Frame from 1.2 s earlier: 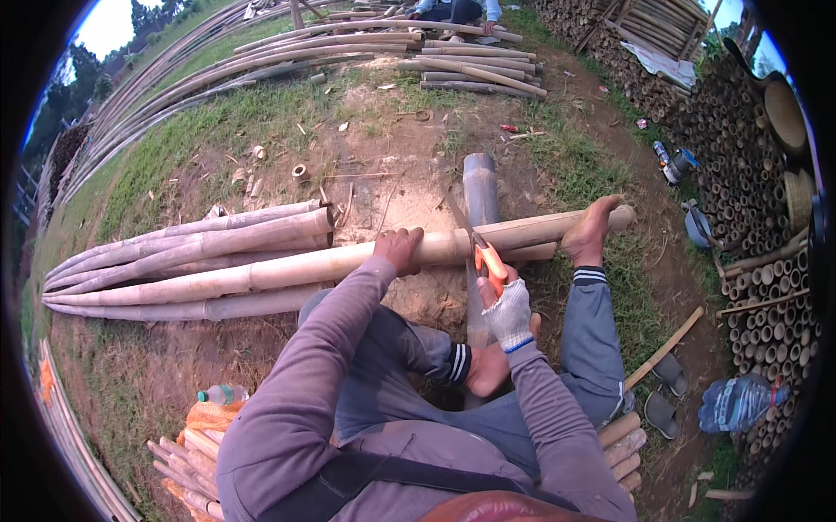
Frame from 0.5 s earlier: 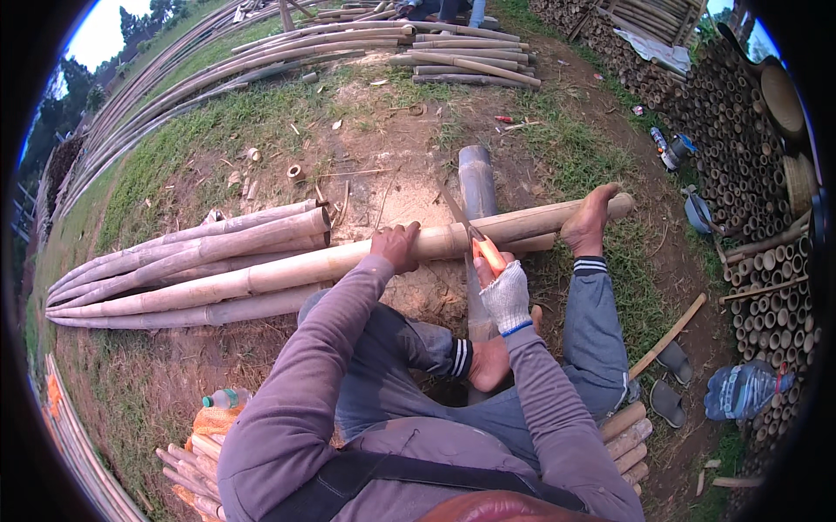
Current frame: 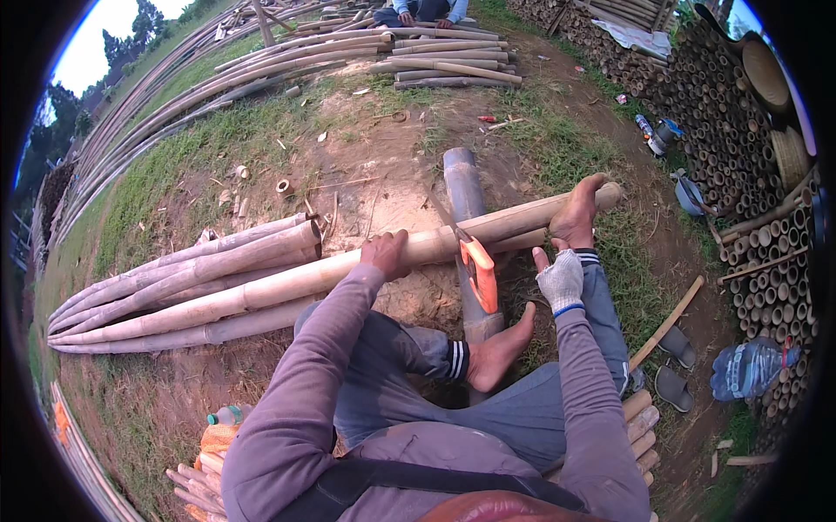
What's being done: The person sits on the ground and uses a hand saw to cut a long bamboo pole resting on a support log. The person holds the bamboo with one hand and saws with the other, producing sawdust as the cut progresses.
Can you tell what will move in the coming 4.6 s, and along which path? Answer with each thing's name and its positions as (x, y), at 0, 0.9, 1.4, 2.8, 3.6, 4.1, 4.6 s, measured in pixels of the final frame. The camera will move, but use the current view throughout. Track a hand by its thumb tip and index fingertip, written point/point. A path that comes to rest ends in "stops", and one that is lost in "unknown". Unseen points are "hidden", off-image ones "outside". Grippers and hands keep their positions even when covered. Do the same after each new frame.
hand saw with orange handle: (470, 252) (470, 252) (470, 252) (470, 252) (470, 252) (471, 247) (503, 320)
right hand: (538, 251)/(556, 242) (571, 267)/(597, 252) (572, 268)/(597, 252) (573, 268)/(597, 253) (572, 267)/(596, 253) (465, 278)/(485, 261) (517, 354)/(526, 345)

